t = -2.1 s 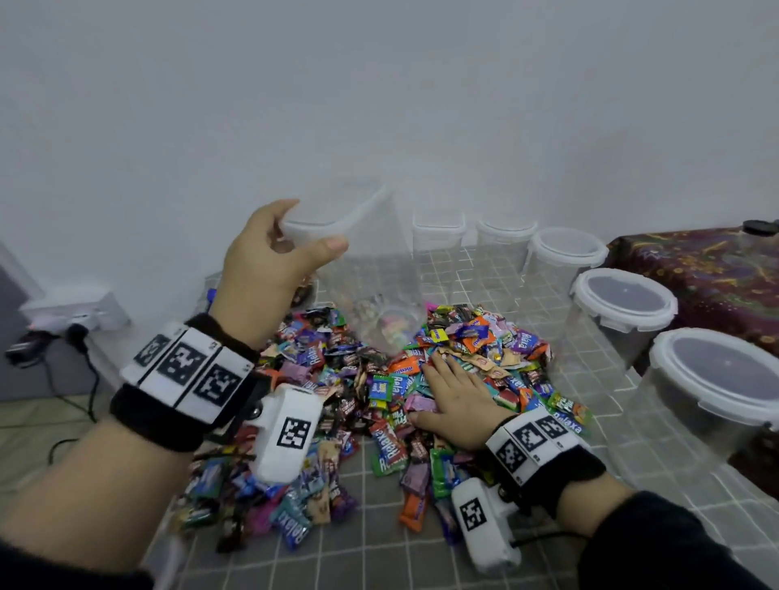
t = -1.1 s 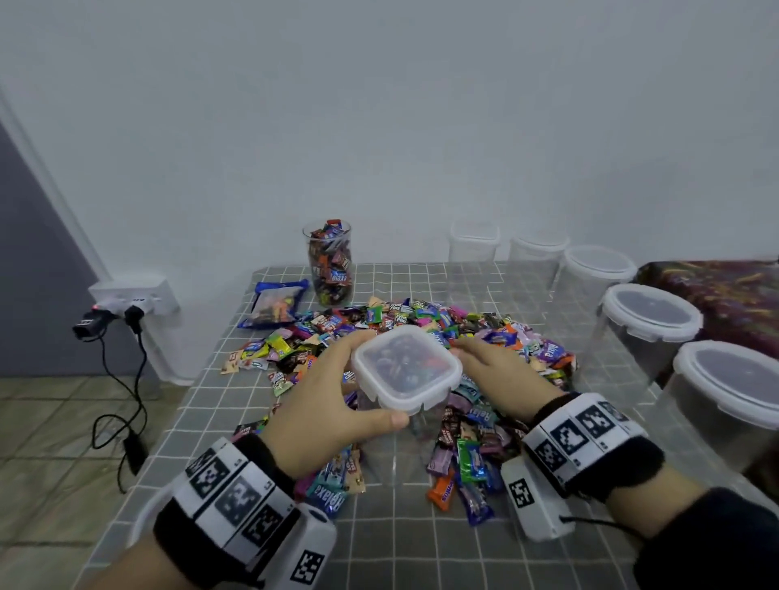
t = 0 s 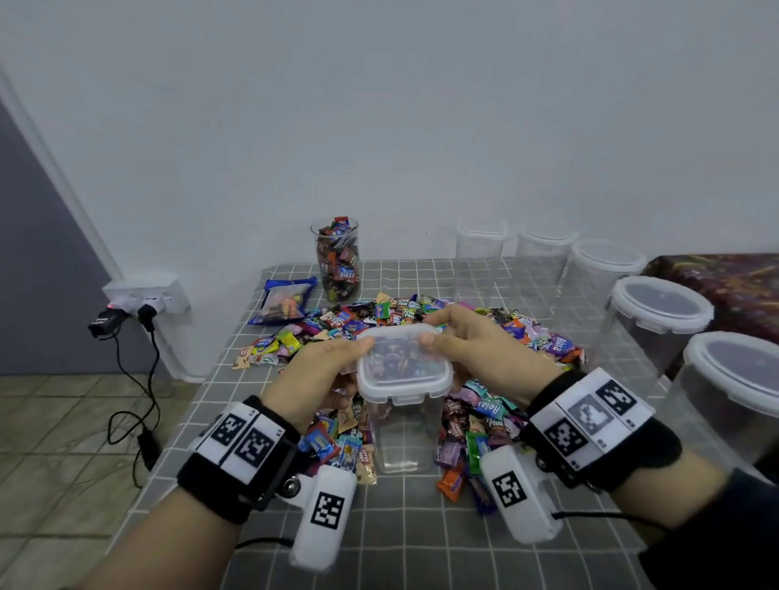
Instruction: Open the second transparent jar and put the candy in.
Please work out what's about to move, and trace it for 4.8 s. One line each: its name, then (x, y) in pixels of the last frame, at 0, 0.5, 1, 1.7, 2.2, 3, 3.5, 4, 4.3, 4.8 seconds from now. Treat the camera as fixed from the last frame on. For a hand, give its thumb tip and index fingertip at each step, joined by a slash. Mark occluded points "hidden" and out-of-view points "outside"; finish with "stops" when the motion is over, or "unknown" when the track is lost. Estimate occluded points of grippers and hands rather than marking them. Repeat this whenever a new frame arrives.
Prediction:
clear square plastic jar: (404, 420) (401, 428) (410, 431) stops
square white clip lid: (403, 362) (399, 376) (410, 368) (419, 368) (416, 373) (421, 372) (432, 372) (437, 374) stops
left hand: (370, 338)/(373, 363) (363, 321)/(352, 349) (374, 351)/(364, 391) (381, 350)/(375, 388) (380, 352)/(377, 383) (383, 350)/(374, 369) (429, 426)/(441, 303) (429, 415)/(444, 301) (436, 433)/(458, 309) (439, 410)/(453, 315)
right hand: (417, 333)/(418, 327) (403, 348)/(401, 346) (416, 344)/(418, 362) (423, 342)/(442, 359) (421, 372)/(428, 351) (424, 437)/(410, 348) (421, 437)/(409, 347) stops

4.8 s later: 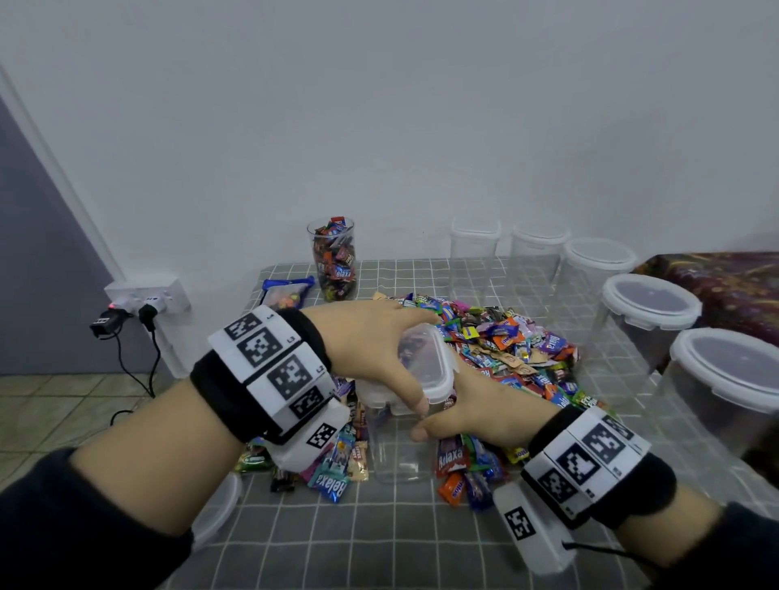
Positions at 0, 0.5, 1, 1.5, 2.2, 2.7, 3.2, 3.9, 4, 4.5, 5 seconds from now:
clear square plastic jar: (402, 428) (406, 417) (404, 408) stops
square white clip lid: (416, 364) (372, 350) (180, 486) (183, 521) (176, 529) (169, 537) stops
left hand: (426, 405)/(443, 312) (392, 395)/(404, 285) (214, 500)/(217, 412) (227, 529)/(225, 448) (322, 503)/(336, 482) (348, 439)/(358, 433) (241, 451)/(238, 452) (315, 426)/(303, 436) (341, 448)/(349, 456) (354, 377)/(351, 370) (381, 408)/(359, 336)
right hand: (406, 430)/(399, 342) (408, 432)/(406, 357) (408, 426)/(408, 360) (404, 429)/(408, 359) (467, 483)/(456, 505) (465, 411)/(448, 427) (527, 436)/(549, 444) (470, 436)/(480, 445) (460, 485)/(460, 492) (453, 385)/(458, 377) (434, 402)/(442, 327)

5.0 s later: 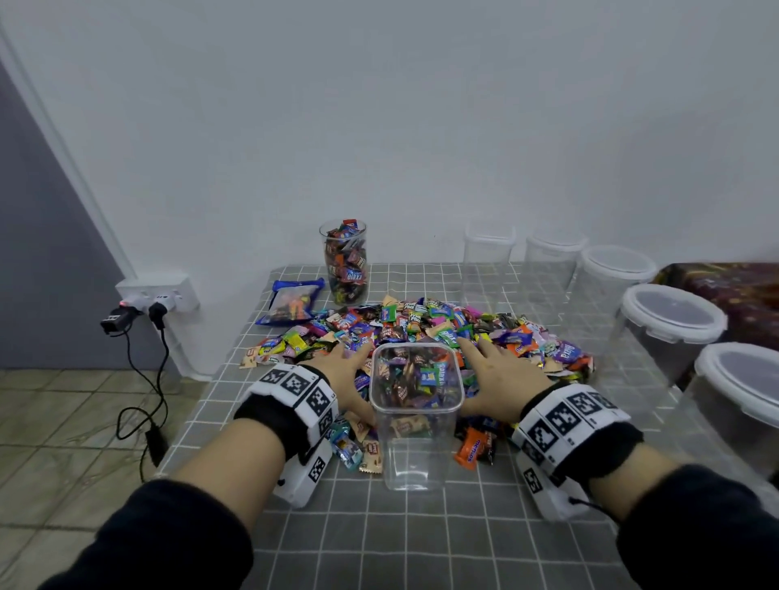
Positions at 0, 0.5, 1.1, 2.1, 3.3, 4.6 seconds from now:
handful of candies with purple wrapper: hidden hidden hidden (446, 328) (413, 463) (413, 463)
handful of mixed wrapped candies: hidden hidden hidden hidden (349, 339) (407, 346)
left hand: (392, 415)/(370, 341) (384, 406)/(384, 381) (376, 377)/(376, 378) (383, 360)/(377, 368) (357, 330)/(362, 314) (421, 334)/(427, 305)
right hand: (446, 410)/(454, 334) (449, 416)/(453, 383) (465, 380)/(455, 383) (442, 313)/(429, 311) (411, 439)/(426, 324) (432, 434)/(422, 331)

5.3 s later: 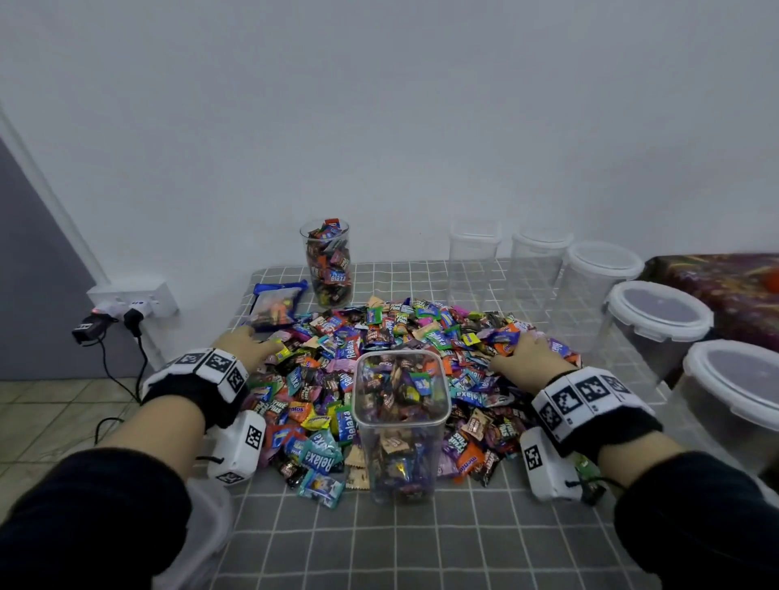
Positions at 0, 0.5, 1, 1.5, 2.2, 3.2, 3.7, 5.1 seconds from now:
handful of mixed wrapped candies: hidden hidden hidden hidden hidden (453, 317) (405, 343) hidden
handful of candies with yellow wrapper: hidden hidden hidden hidden hidden (349, 356) (349, 357) (342, 293)
left hand: (283, 344)/(260, 334) (330, 345)/(295, 341) (354, 383)/(336, 339) (366, 418)/(358, 365) (339, 386)/(334, 393) (349, 364)/(342, 372) (350, 363)/(344, 369) (338, 304)/(351, 306)
right hand: (486, 363)/(520, 344) (448, 374)/(471, 360) (441, 377)/(441, 338) (434, 425)/(435, 353) (444, 387)/(449, 385) (439, 322)/(430, 331) (389, 351)/(381, 357) (401, 433)/(406, 328)

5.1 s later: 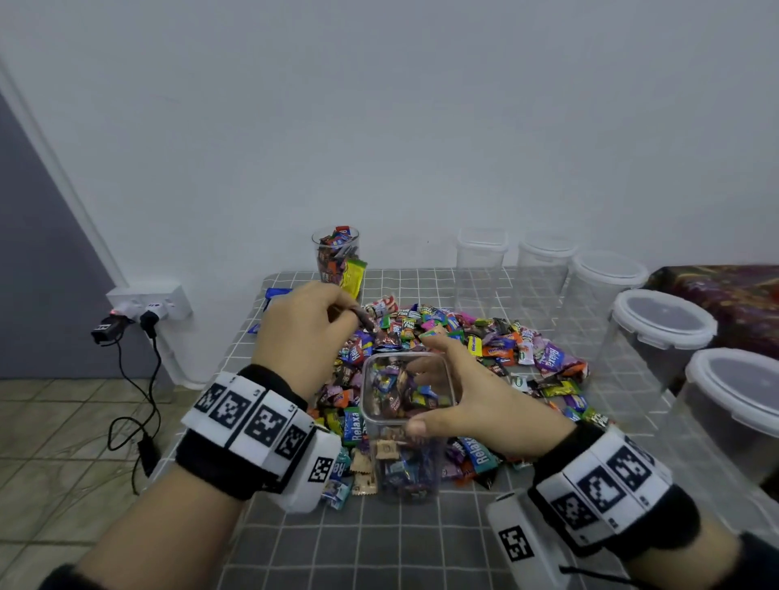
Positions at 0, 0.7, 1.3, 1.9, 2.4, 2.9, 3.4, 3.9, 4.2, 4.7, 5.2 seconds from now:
handful of candies with yellow wrapper: (353, 296) (432, 367) hidden hidden hidden hidden hidden hidden hidden hidden hidden
handful of mixed wrapped candies: hidden hidden hidden hidden hidden hidden hidden hidden (469, 390) (485, 344) (425, 351)
left hand: (349, 307)/(361, 309) (411, 375)/(415, 374) (413, 356)/(434, 344) (348, 364)/(348, 346) (337, 497)/(362, 389) (344, 444)/(367, 401) (343, 401)/(345, 414) (354, 389)/(358, 392) (359, 387)/(357, 391) stops
right hand: (407, 428)/(413, 331) (399, 424)/(405, 359) (406, 428)/(410, 350) (451, 351)/(443, 337) (468, 479)/(435, 378) (456, 454)/(429, 385) (457, 433)/(435, 386) (466, 402)/(444, 394) (472, 390)/(464, 392) (478, 344)/(469, 351) (422, 352)/(409, 354)

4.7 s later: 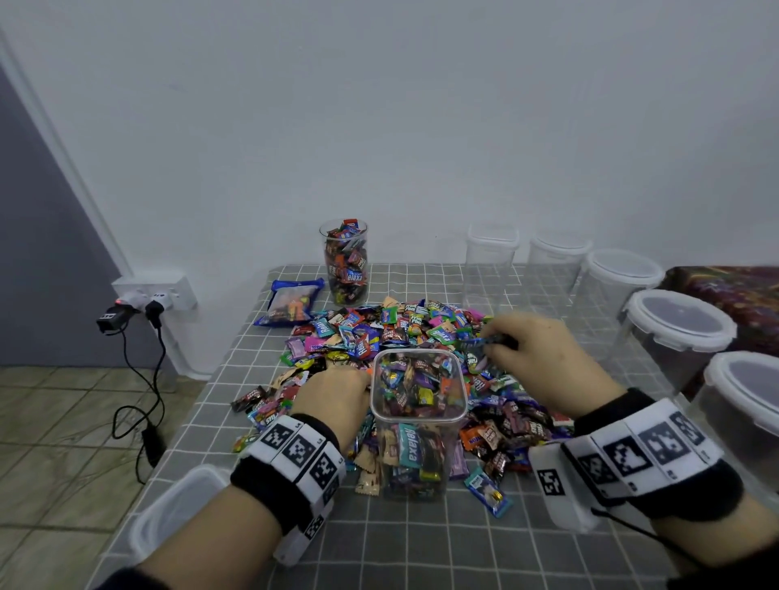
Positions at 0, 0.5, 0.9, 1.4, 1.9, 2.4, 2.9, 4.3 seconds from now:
handful of mixed wrapped candies: (497, 342) (437, 349) (424, 384) hidden hidden hidden hidden hidden
handful of candies with orange wrapper: hidden hidden hidden (360, 371) (367, 309) (432, 382) hidden hidden
left hand: (369, 379)/(364, 383) (371, 382)/(368, 382) (368, 379)/(364, 384) (358, 374)/(364, 376) (363, 327)/(376, 327) (419, 392)/(433, 391) (369, 336)/(387, 320) (378, 424)/(391, 402)
right hand: (489, 343)/(480, 349) (434, 350)/(421, 351) (417, 371)/(408, 370) (418, 440)/(428, 332) (417, 431)/(433, 339) (415, 433)/(428, 341) (422, 444)/(438, 327) (457, 442)/(422, 389)

